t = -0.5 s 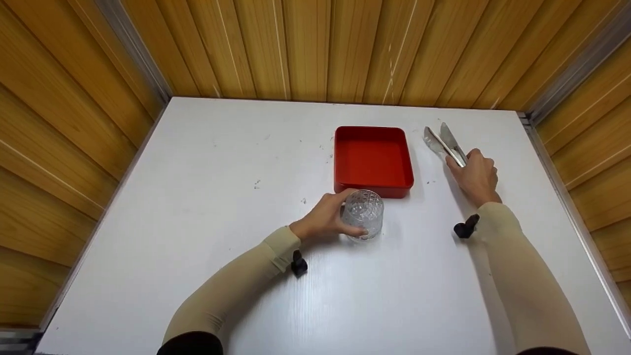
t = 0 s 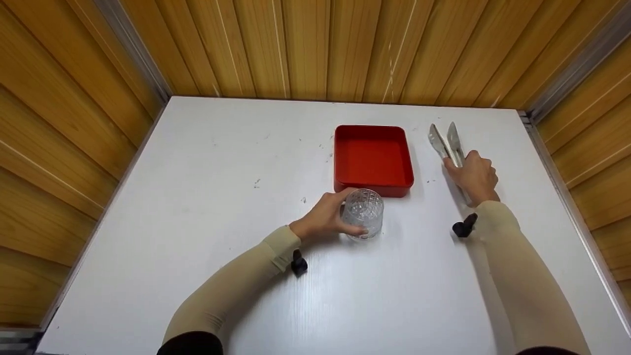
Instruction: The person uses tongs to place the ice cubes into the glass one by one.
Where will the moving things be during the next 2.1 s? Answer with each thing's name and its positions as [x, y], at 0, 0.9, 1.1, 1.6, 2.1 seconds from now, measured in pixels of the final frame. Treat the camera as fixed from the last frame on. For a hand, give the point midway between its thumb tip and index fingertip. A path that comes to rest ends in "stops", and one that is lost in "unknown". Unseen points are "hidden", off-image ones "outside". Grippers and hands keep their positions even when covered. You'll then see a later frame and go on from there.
clear textured glass: [363, 213] [336, 216] [324, 211] [302, 190] [291, 155]
left hand: [371, 217] [344, 218] [332, 212] [309, 191] [298, 156]
right hand: [460, 166] [459, 148] [457, 148] [453, 152] [458, 151]

